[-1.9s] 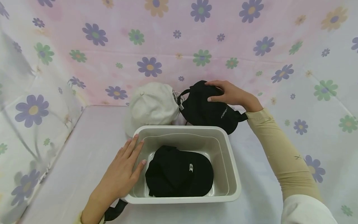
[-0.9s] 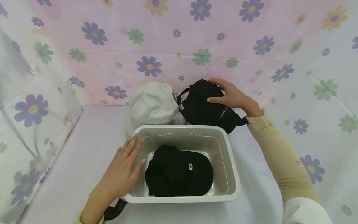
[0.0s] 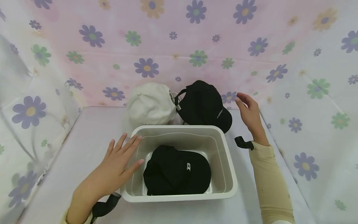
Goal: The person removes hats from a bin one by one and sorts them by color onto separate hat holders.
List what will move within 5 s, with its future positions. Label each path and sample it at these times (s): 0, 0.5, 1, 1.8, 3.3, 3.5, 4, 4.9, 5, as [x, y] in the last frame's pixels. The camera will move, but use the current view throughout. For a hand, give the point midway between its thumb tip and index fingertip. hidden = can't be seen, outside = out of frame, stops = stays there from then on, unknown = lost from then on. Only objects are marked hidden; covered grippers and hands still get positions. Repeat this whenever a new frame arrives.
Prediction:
left hand: [139, 149] [148, 108] [169, 82] [184, 90] [183, 92] [184, 94] [186, 93] [186, 87] [187, 86]
right hand: [233, 96] [229, 109] [225, 112] [228, 114] [227, 115] [228, 114] [229, 113] [228, 106] [229, 105]

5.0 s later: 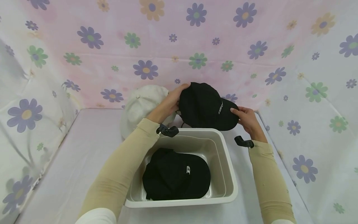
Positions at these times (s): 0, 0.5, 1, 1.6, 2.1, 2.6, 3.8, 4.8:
left hand: [186, 88] [186, 94] [188, 99] [187, 94] [186, 98] [186, 99] [175, 88] [136, 144]
right hand: [228, 108] [228, 108] [227, 110] [228, 109] [226, 110] [221, 116] [229, 106] [169, 143]

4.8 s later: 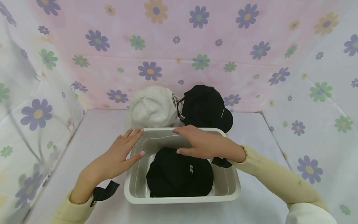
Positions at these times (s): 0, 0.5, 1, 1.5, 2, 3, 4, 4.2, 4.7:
black baseball cap with small white logo: [179, 174] [179, 174] [179, 174] [180, 173] [180, 174] [181, 170] [204, 126] [213, 115] [234, 86]
left hand: [141, 142] [145, 149] [144, 148] unknown
right hand: [172, 141] [162, 157] [159, 169] [160, 171] [163, 170] [175, 161] [218, 115] [229, 101] [251, 71]

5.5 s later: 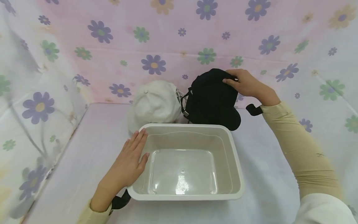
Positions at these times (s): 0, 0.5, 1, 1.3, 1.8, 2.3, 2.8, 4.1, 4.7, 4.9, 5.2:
right hand: [219, 80] [211, 86] [210, 89] [209, 92] [209, 94] [211, 94] [228, 85] [235, 108] [235, 113] stops

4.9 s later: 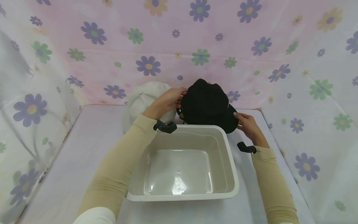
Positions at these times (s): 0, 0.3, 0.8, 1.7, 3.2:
right hand: [230, 112] [228, 111] [231, 102] [229, 109] unknown

